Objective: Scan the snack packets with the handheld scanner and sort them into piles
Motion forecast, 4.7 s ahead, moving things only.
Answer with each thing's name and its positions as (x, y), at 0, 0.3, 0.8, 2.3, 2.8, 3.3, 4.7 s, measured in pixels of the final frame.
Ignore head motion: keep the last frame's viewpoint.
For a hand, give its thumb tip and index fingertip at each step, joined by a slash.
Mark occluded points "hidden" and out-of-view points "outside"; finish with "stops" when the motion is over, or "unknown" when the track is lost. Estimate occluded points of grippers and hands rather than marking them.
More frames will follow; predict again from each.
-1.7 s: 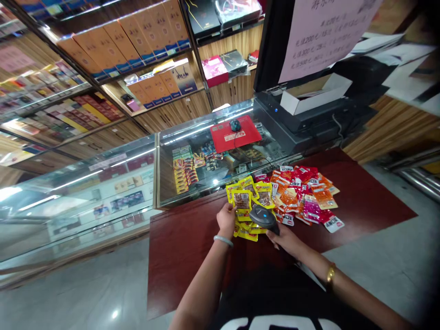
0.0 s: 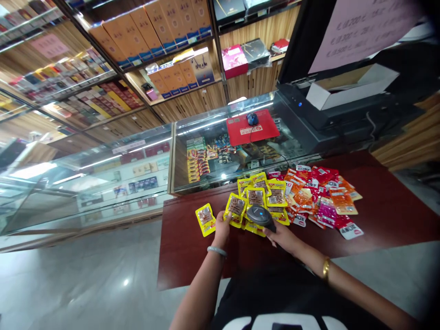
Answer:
handheld barcode scanner: (260, 217) (254, 220) (263, 217) (257, 219) (245, 219) (241, 217) (254, 220)
yellow snack packet: (235, 209) (210, 213) (192, 214) stops
yellow snack packet: hidden hidden (242, 202) (229, 214) (209, 213) (213, 213) (221, 221)
left hand: (232, 213)/(230, 215) (210, 218)/(205, 216) (251, 208)/(248, 206) (231, 218)/(223, 218) (211, 217)/(205, 219) (212, 218)/(203, 219) (215, 221)/(204, 216)
right hand: (262, 228)/(263, 227) (257, 232)/(256, 229) (265, 229)/(263, 224) (258, 230)/(258, 226) (247, 232)/(248, 228) (244, 231)/(245, 226) (256, 232)/(254, 226)

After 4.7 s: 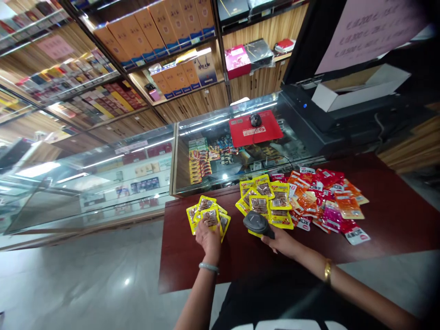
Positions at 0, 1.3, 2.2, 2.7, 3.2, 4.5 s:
handheld barcode scanner: (257, 224) (261, 220) (275, 218) (260, 221) (248, 221) (252, 223)
yellow snack packet: (209, 218) (216, 227) (216, 227) hidden hidden hidden
yellow snack packet: (259, 205) (259, 205) (251, 205) (227, 210) (205, 215) hidden
left hand: (217, 224)/(206, 218) (214, 218)/(205, 214) (256, 215)/(249, 212) unknown
right hand: (260, 236)/(257, 230) (264, 234)/(260, 228) (277, 229)/(277, 228) (263, 234)/(261, 229) (252, 232)/(252, 229) (257, 235)/(253, 229)

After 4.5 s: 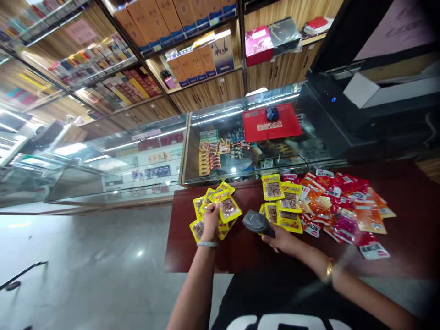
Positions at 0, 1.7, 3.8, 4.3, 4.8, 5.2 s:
handheld barcode scanner: (256, 223) (268, 234) (295, 238) (287, 230) (285, 233) (309, 234)
yellow snack packet: hidden hidden (269, 216) (257, 218) (219, 215) (221, 216)
right hand: (260, 236)/(257, 228) (270, 248)/(266, 238) (298, 254)/(295, 247) (290, 247)/(287, 238) (289, 248)/(283, 237) (312, 249)/(303, 237)

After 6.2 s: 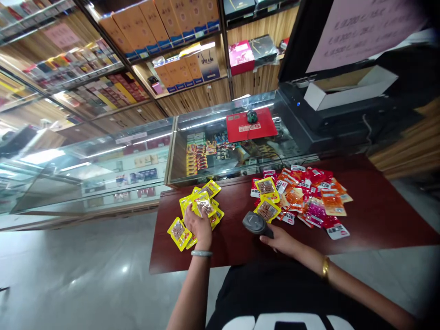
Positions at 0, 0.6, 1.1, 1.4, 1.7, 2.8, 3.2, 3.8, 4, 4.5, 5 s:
handheld barcode scanner: (256, 224) (283, 222) (268, 217) (279, 217) (288, 215) (276, 208) (286, 207) (263, 204) (267, 212) (282, 219) (275, 216)
yellow snack packet: (203, 205) (220, 203) (220, 203) hidden hidden hidden hidden hidden hidden hidden hidden
yellow snack packet: (267, 211) (261, 208) (224, 206) (222, 203) (222, 203) hidden hidden hidden hidden hidden hidden
yellow snack packet: (266, 187) (266, 187) (266, 187) (266, 187) (265, 187) (219, 200) stops
red snack packet: hidden hidden hidden hidden hidden (256, 183) (258, 179) (244, 200) (221, 201) (247, 195) (247, 195)
orange snack packet: hidden hidden hidden hidden hidden (267, 202) (267, 202) (267, 202) (267, 202) (265, 204) (248, 206)
left hand: (204, 208)/(195, 204) (262, 214)/(254, 210) (226, 210)/(216, 206) (264, 196)/(258, 195) (271, 195)/(262, 191) (249, 199)/(241, 195) (262, 187)/(253, 185) (248, 207)/(242, 204) (225, 205)/(214, 199) (260, 216)/(254, 209) (247, 217)/(239, 212)
right hand: (259, 238)/(255, 228) (284, 234)/(282, 228) (271, 229)/(268, 222) (281, 229)/(277, 221) (289, 226)/(284, 220) (278, 218)/(273, 215) (288, 216)/(282, 212) (266, 213)/(262, 210) (271, 223)/(267, 218) (284, 230)/(281, 225) (278, 227)/(272, 220)

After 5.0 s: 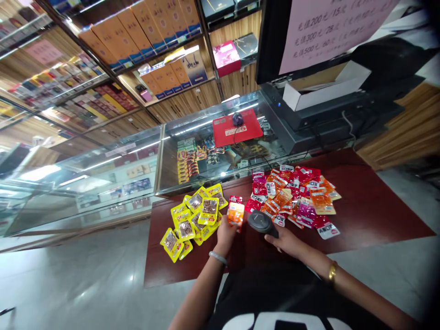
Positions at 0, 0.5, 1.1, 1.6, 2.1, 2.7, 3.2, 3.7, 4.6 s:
handheld barcode scanner: (261, 223) (273, 223) (279, 220) (279, 219) (269, 224) (280, 210) (270, 211) (274, 211) (269, 217)
red snack packet: (253, 204) (257, 201) (259, 201) (242, 203) (224, 206) (225, 219) stops
red snack packet: hidden hidden hidden hidden (262, 186) (257, 186) (239, 196) (222, 206) (222, 206)
magenta snack packet: hidden hidden (266, 175) (266, 175) (266, 175) (266, 175) (266, 175) (261, 180) (238, 193)
left hand: (237, 224)/(229, 220) (255, 208)/(248, 202) (256, 206)/(250, 201) unknown
right hand: (263, 235)/(260, 226) (276, 236)/(273, 228) (284, 232)/(278, 221) (285, 232)/(278, 222) (277, 237)/(269, 229) (285, 221)/(279, 216) (273, 221)/(270, 217) (277, 221)/(275, 219) (275, 229)/(269, 222)

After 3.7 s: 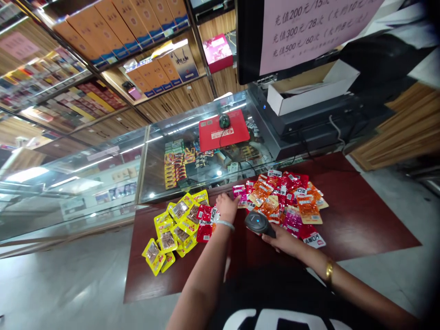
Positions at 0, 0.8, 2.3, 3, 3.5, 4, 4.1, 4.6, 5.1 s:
handheld barcode scanner: (258, 224) (251, 230) (261, 230) (276, 219) (268, 220) (262, 223) (260, 225) (269, 224) (262, 219)
magenta snack packet: (240, 194) (212, 212) (219, 207) stops
orange snack packet: hidden hidden (239, 228) (217, 229) stops
orange snack packet: hidden hidden hidden (257, 191) (251, 200) (243, 202) (235, 202) (208, 206) (208, 206)
red snack packet: hidden hidden hidden hidden hidden hidden hidden (256, 224) (247, 218)
left hand: (237, 197)/(226, 195) (213, 210)/(209, 209) (239, 233)/(232, 229) (258, 199)/(249, 193) (244, 201)/(247, 201) (235, 204)/(238, 203) (225, 208)/(228, 205) (254, 214)/(245, 208) (249, 224)/(250, 221)
right hand: (260, 235)/(259, 231) (257, 246)/(252, 235) (264, 246)/(260, 235) (277, 233)/(275, 226) (270, 234)/(266, 224) (264, 236)/(261, 228) (263, 239)/(261, 231) (272, 237)/(270, 230) (264, 233)/(264, 227)

